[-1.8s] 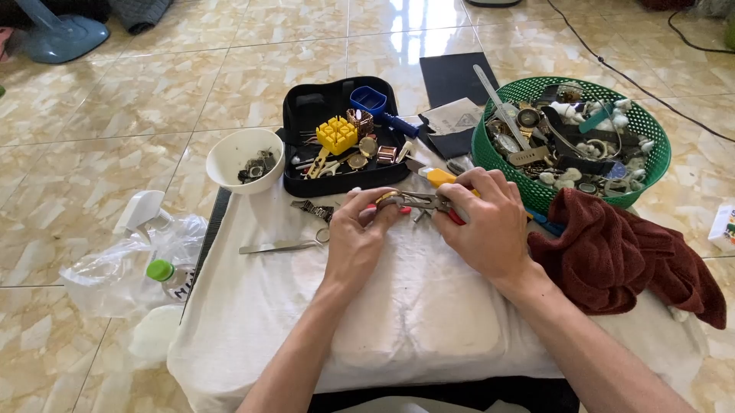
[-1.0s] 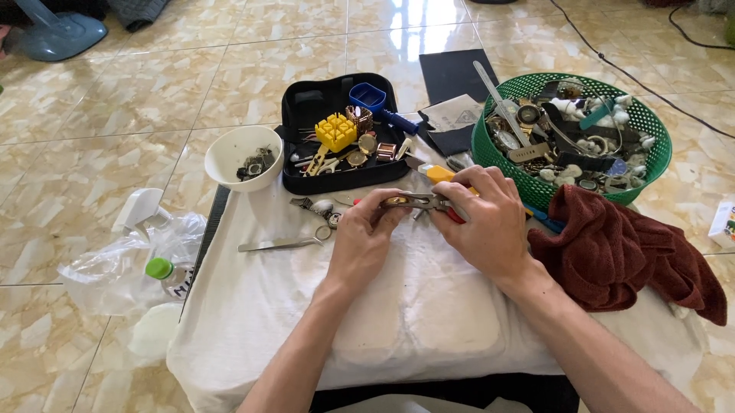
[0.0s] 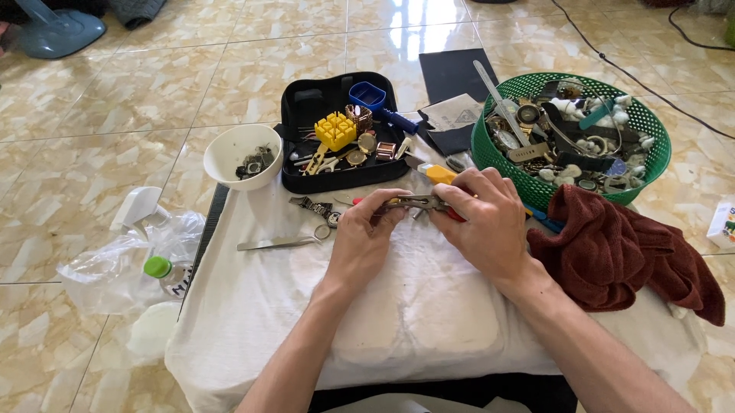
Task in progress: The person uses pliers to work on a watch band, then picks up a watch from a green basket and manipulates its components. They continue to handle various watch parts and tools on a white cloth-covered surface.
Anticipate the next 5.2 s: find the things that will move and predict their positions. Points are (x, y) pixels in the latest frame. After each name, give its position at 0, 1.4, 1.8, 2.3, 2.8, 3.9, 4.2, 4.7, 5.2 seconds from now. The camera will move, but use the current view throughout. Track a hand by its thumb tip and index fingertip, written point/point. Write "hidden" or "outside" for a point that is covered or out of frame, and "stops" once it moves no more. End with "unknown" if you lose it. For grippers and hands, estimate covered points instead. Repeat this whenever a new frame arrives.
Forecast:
left hand: (404, 211)/(412, 194) (403, 213)/(412, 194) (403, 211)/(410, 192) (405, 215)/(413, 196) (405, 215)/(410, 191) (410, 216)/(415, 200) (410, 215)/(414, 203) (412, 217)/(415, 204) (418, 220)/(407, 206)
right hand: (424, 206)/(431, 190) (433, 204)/(436, 191) (431, 213)/(436, 198) (432, 214)/(435, 198) (438, 217)/(436, 192) (432, 214)/(438, 194) (437, 212)/(440, 195) (432, 216)/(440, 196) (433, 210)/(437, 188)

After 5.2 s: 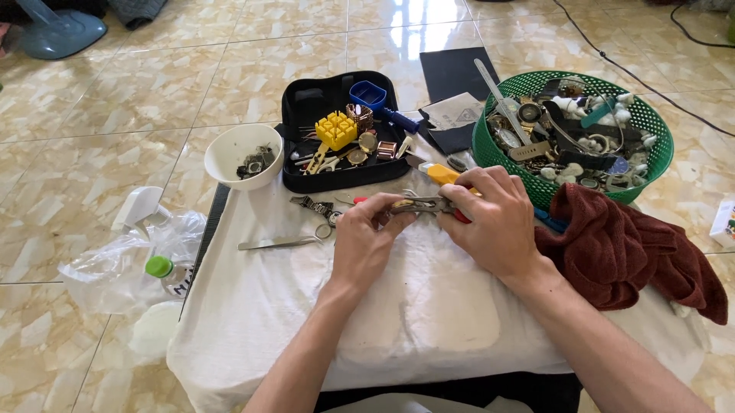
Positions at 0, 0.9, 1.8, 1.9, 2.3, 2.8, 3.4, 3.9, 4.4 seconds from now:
left hand: (420, 219)/(410, 206) (421, 221)/(415, 210) (421, 220)/(416, 208) (420, 220)/(416, 207) (398, 207)/(393, 195) (403, 211)/(396, 198) stops

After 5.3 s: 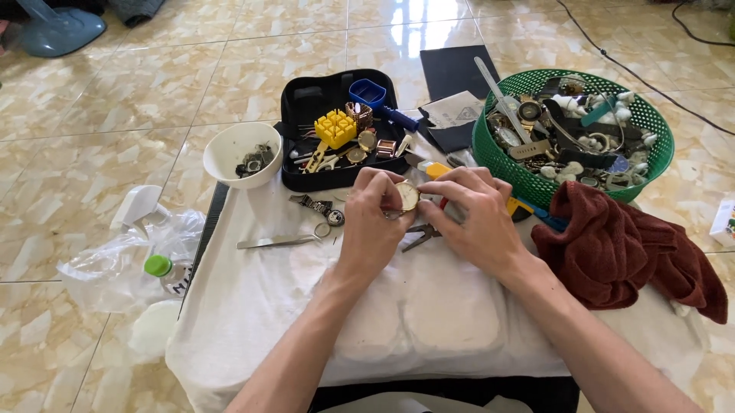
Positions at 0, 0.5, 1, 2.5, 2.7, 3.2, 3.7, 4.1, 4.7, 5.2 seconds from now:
red-handled pliers: (436, 229) (436, 229) (436, 229) (436, 229) (436, 229) (436, 229) (441, 229) (433, 219) (448, 219) (441, 229)
round gold watch with white dial: (404, 197) (402, 204) (397, 201) (350, 145) (347, 147) (339, 151) stops
left hand: (416, 211)/(396, 208) (419, 219)/(402, 184) (418, 215)/(398, 184) (347, 142)/(340, 128) (342, 153)/(338, 132) (352, 163)/(355, 147) (455, 244)/(449, 202) (440, 229)/(432, 206) (468, 194)/(456, 171) (500, 151)/(518, 129)
right hand: (424, 205)/(420, 181) (413, 222)/(408, 188) (410, 220)/(407, 189) (439, 198)/(436, 187) (439, 215)/(436, 197) (438, 218)/(442, 202) (466, 198)/(450, 186) (446, 211)/(441, 187) (486, 176)/(514, 158) (527, 149)/(521, 145)

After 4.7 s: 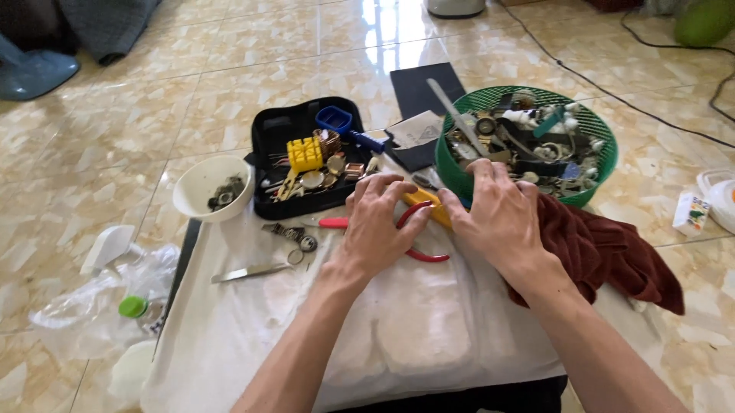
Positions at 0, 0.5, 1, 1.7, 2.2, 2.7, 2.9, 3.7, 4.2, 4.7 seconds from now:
red-handled pliers: (412, 237) (408, 252) stops
watch with long grey strap: (454, 112) (454, 112) (454, 112) (446, 100) (446, 96) (445, 104) stops
left hand: (428, 213)/(416, 190) (455, 169)/(470, 147) (454, 173)/(460, 171) (442, 175)/(460, 166) (442, 179)/(461, 163) (439, 180)/(460, 168) (439, 182)/(459, 169) (438, 180)/(459, 165) (447, 182)/(464, 163) (478, 154)/(473, 136)
right hand: (444, 194)/(471, 174) (481, 165)/(477, 161) (489, 143)/(491, 133) (491, 143)/(488, 117) (452, 164)/(474, 123) (484, 123)/(483, 113) (491, 121)/(486, 117) (466, 158)/(455, 148) (505, 127)/(491, 114) (520, 134)/(516, 118)

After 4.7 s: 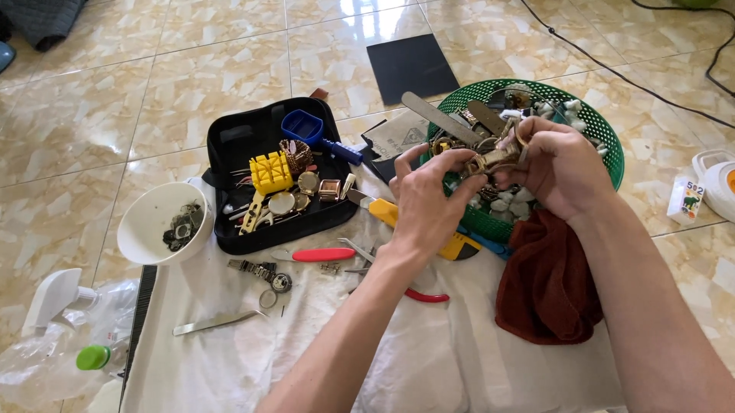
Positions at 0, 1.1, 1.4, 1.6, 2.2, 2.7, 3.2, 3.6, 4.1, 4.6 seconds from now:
small gold watch case: (475, 166) (460, 170) (460, 172) (460, 171) (472, 182) (478, 183) (475, 183) (472, 184) (339, 210) (329, 216)
left hand: (482, 180)/(475, 155) (462, 184)/(458, 163) (459, 189)/(463, 161) (460, 189)/(465, 161) (486, 186)/(497, 168) (487, 196)/(485, 182) (468, 182)/(481, 180) (463, 179)/(478, 169) (337, 208)/(342, 199) (324, 229)/(323, 203)
right hand: (531, 151)/(527, 134) (498, 203)/(492, 181) (506, 174)/(500, 165) (504, 170)/(489, 155) (523, 217)/(489, 203) (537, 212)/(517, 211) (507, 206)/(494, 198) (525, 165)/(529, 156) (359, 183)/(357, 171) (336, 167)/(337, 153)

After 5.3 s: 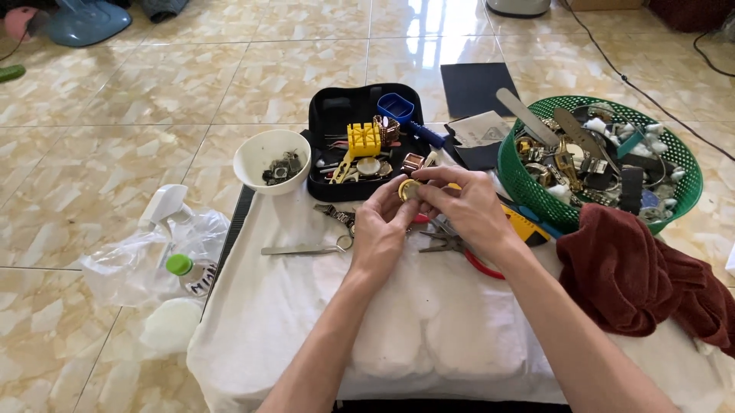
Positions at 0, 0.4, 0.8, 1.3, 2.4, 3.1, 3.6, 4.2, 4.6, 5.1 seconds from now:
small gold watch case: (409, 190) (414, 194) (415, 196) (414, 196) (419, 203) (419, 202) (416, 198) (414, 198) (415, 199) (420, 201)
small round metal case back: (412, 189) (419, 194) (419, 196) (426, 179) (425, 203) (420, 202) (418, 197) (417, 196) (419, 198) (423, 200)
left hand: (418, 204)/(409, 174) (423, 210)/(408, 176) (430, 215)/(412, 179) (424, 216)/(408, 176) (432, 218)/(425, 185) (426, 213)/(416, 180) (421, 206)/(415, 196) (415, 201)/(412, 195) (416, 204)/(413, 194) (426, 208)/(423, 198)
right hand: (423, 191)/(416, 174) (432, 195)/(423, 177) (435, 194)/(422, 178) (443, 179)/(440, 175) (433, 198)/(421, 185) (431, 192)/(425, 185) (426, 207)/(422, 197) (427, 204)/(422, 198) (428, 206)/(422, 202) (434, 209)/(432, 203)

